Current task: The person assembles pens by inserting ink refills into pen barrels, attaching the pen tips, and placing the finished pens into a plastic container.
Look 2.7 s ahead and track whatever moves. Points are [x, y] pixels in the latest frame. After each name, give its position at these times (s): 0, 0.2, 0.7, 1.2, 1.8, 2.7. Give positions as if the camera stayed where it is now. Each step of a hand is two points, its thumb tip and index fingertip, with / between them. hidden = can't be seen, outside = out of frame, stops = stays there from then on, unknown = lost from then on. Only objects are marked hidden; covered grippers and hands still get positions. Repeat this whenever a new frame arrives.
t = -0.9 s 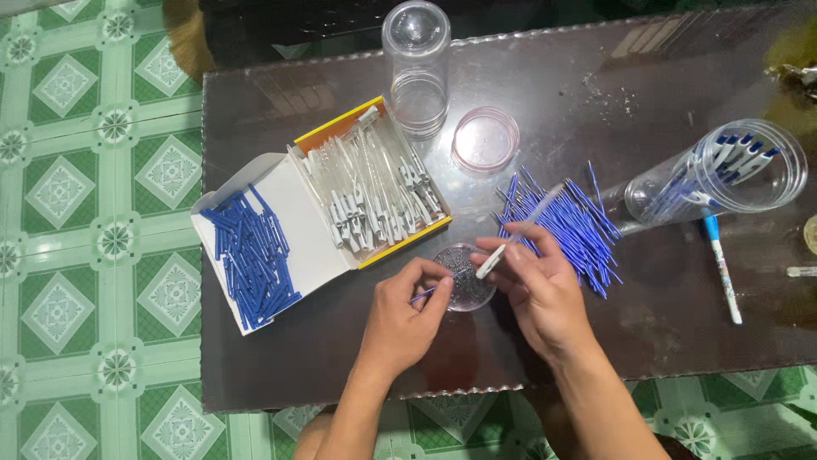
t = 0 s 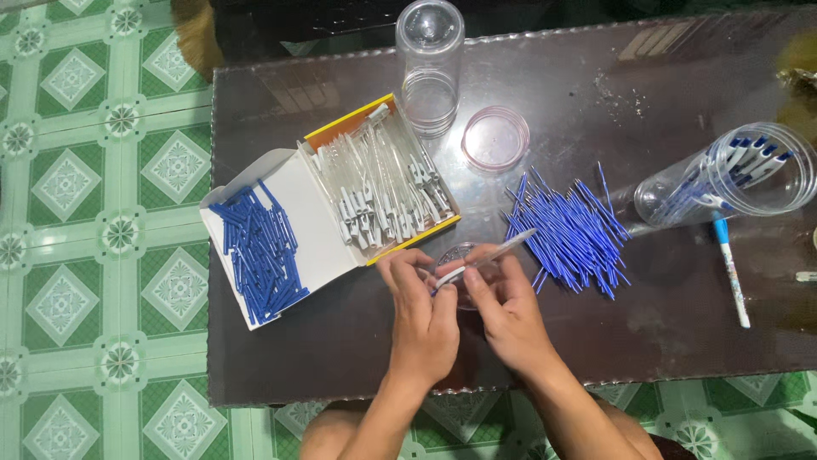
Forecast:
clear pen barrel with white grip: [486, 257] [486, 258] [512, 245] [558, 229] stops
blue ink refill: [438, 286] [440, 284] [465, 262] [503, 248] stops
blue plastic pen tip piece: hidden hidden hidden hidden [264, 303] [428, 289]
left hand: [441, 290]/[431, 270] [443, 288]/[429, 269] [437, 282]/[440, 261] [317, 247]/[310, 235] [284, 294]/[283, 291] [445, 286]/[451, 281]
right hand: [467, 274]/[468, 263] [467, 274]/[465, 263] [498, 253]/[498, 241] [542, 237]/[543, 225] [539, 236]/[539, 226] [540, 236]/[538, 229]

